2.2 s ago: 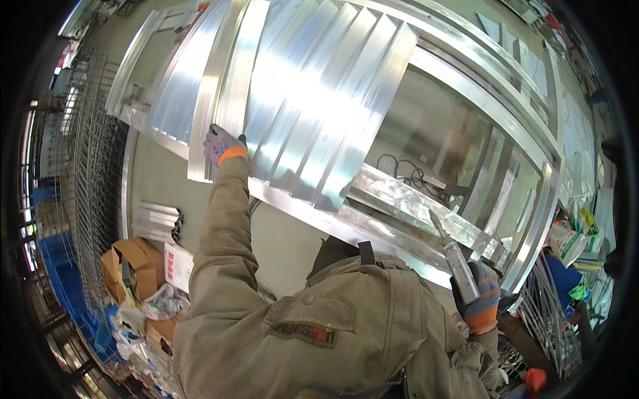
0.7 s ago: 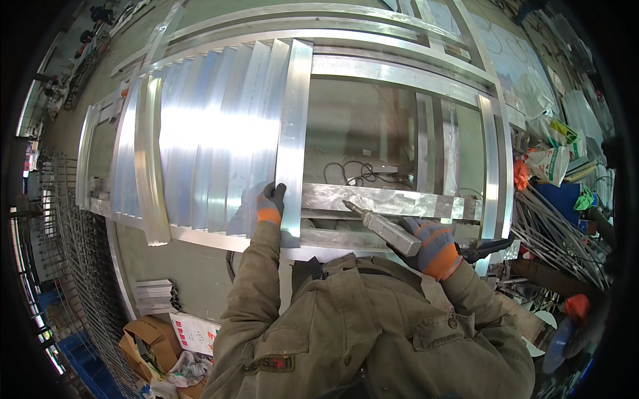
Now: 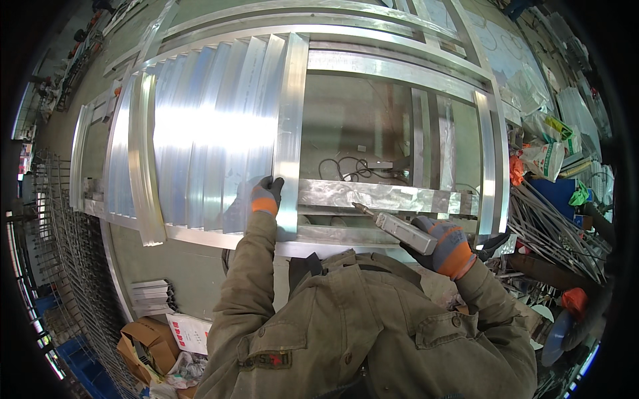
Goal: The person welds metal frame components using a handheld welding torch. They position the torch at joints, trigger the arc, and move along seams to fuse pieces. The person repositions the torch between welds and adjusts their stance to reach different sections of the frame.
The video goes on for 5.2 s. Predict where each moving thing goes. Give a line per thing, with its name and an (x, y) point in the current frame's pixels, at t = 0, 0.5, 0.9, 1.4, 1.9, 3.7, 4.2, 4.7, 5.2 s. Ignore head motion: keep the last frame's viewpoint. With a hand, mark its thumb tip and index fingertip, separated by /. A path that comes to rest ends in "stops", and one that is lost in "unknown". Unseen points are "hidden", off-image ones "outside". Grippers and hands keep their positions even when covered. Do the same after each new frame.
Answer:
handheld welding torch: (403, 232) (404, 232) (373, 233) (315, 194) (313, 210) (320, 217) (331, 220) (327, 216) (325, 213)
aluminium louver slat: (290, 132) (288, 136) (287, 145) (283, 158) (281, 167) stops
right hand: (408, 247)/(415, 226) (409, 245)/(414, 226) (383, 253)/(376, 227) (324, 208)/(313, 198) (320, 221)/(312, 214) (336, 224)/(326, 222) (363, 191)/(350, 195) (345, 212)/(337, 212) (336, 224)/(328, 220)

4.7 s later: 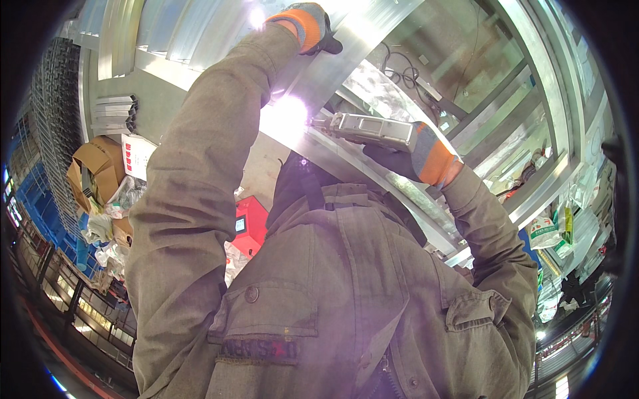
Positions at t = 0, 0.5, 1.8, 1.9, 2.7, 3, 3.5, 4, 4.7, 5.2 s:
handheld welding torch: (369, 130) (375, 131) (430, 203) (426, 209) (425, 215) (426, 211) (427, 208) (432, 217) stops
aluminium louver slat: (355, 38) (356, 39) (395, 1) stops
aluminium louver slat: (118, 25) (118, 25) (118, 25) (118, 25) hidden hidden hidden (429, 16) (442, 46) (437, 40)
left hand: (336, 49)/(316, 40) (336, 48)/(316, 38) outside (140, 12)/(110, 14) (141, 30)/(108, 33) (145, 25)/(116, 30) (129, 16)/(108, 19) (321, 86)/(323, 83) (351, 98)/(340, 82) (346, 87)/(344, 83)
right hand: (396, 144)/(384, 133) (381, 158)/(372, 140) (424, 219)/(441, 205) (416, 224)/(436, 214) (420, 232)/(439, 219) (421, 227)/(439, 218) (424, 226)/(442, 210) (429, 241)/(449, 225) (436, 239)/(452, 223) (433, 232)/(449, 222)

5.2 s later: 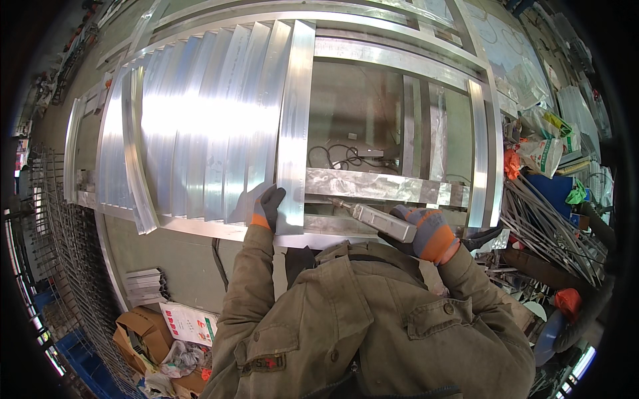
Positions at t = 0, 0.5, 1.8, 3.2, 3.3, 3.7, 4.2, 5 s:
handheld welding torch: (382, 221) (381, 221) (336, 195) (318, 204) (319, 204) (331, 212) (330, 210) (337, 209)
aluminium louver slat: (295, 124) (293, 124) (281, 152) (282, 159) stops
left hand: (281, 190)/(283, 189) (279, 190)/(283, 190) (284, 187)/(272, 185) stops
right hand: (393, 234)/(398, 217) (392, 233)/(396, 217) (344, 211)/(333, 199) (323, 216)/(317, 211) (322, 217)/(316, 212) (352, 213)/(350, 209) (351, 216)/(347, 215) (361, 211)/(353, 202)

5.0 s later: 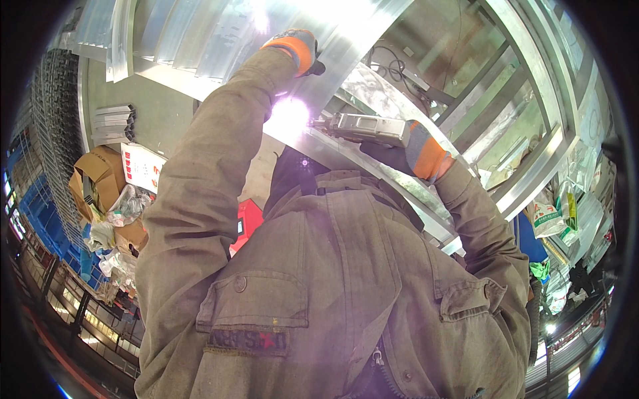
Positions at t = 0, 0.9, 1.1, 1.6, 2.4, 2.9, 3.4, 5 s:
handheld welding torch: (367, 129) (375, 133) (376, 133) (397, 148) (435, 198) (454, 217) (446, 204) (438, 182)
aluminium louver slat: (345, 42) (346, 43) (347, 42) (381, 13) (381, 13) (381, 13) (381, 13) hidden
aluminium louver slat: (121, 27) (121, 27) (121, 27) (121, 27) outside (442, 63) (442, 55) (391, 65)
left hand: (319, 69)/(304, 60) (320, 70)/(305, 60) (318, 69)/(303, 59) (230, 10)/(211, 12) (142, 31)/(140, 31) (326, 95)/(319, 81) (344, 82)/(336, 71) (351, 83)/(339, 74)
right hand: (393, 148)/(390, 132) (405, 151)/(402, 144) (405, 151)/(402, 143) (408, 169)/(419, 151) (427, 214)/(445, 200) (445, 228)/(463, 218) (442, 218)/(457, 205) (433, 207)/(436, 184)

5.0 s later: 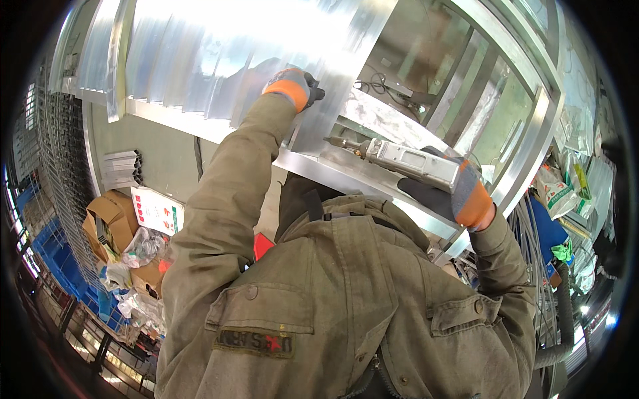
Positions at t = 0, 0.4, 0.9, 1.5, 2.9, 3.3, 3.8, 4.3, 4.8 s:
handheld welding torch: (407, 163) (374, 145) (365, 150) (361, 154) (371, 153) (374, 154) (379, 156) (389, 162) (428, 201)
aluminium louver slat: (337, 65) (333, 65) (332, 69) (331, 70) (332, 70) (332, 70) (333, 70) (334, 69) (363, 31)
aluminium louver slat: (118, 50) (118, 50) (118, 50) (118, 50) (118, 50) (118, 50) (118, 50) (118, 50) (112, 19)
left hand: (320, 96)/(310, 91) (318, 93)/(306, 90) (316, 95)/(304, 90) (316, 94)/(305, 91) (319, 94)/(308, 90) (317, 94)/(306, 89) (316, 94)/(305, 88) (318, 92)/(305, 90) (135, 63)/(110, 63)
right hand: (408, 188)/(407, 165) (377, 165)/(374, 150) (370, 169)/(366, 155) (366, 173)/(362, 160) (391, 170)/(388, 157) (393, 168)/(391, 155) (401, 171)/(396, 160) (414, 177)/(412, 158) (421, 210)/(437, 194)

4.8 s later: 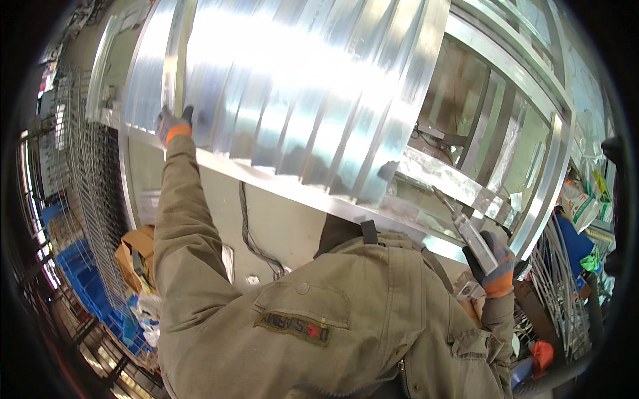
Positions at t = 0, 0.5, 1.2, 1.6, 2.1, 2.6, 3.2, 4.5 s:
handheld welding torch: (473, 241) (478, 243) (503, 256) (500, 253) (493, 245) (491, 241) (495, 243) (452, 211)
aluminium louver slat: (176, 62) (185, 67) (351, 108) (455, 135) (464, 133) (466, 130) (461, 127) (433, 150)
aluminium louver slat: hidden (188, 72) (371, 131) (439, 175) stops
left hand: (191, 109)/(163, 105) (202, 120)/(190, 121) (325, 185)/(283, 174) (370, 191)/(355, 178) (395, 166)/(381, 156) (398, 161)/(386, 153) (395, 159)/(384, 151) (399, 165)/(384, 156)
right hand: (468, 249)/(480, 235) (474, 249)/(486, 240) (499, 264)/(508, 255) (497, 262)/(506, 252) (493, 258)/(502, 245) (491, 255)/(501, 237) (493, 257)/(501, 241) (454, 228)/(446, 214)

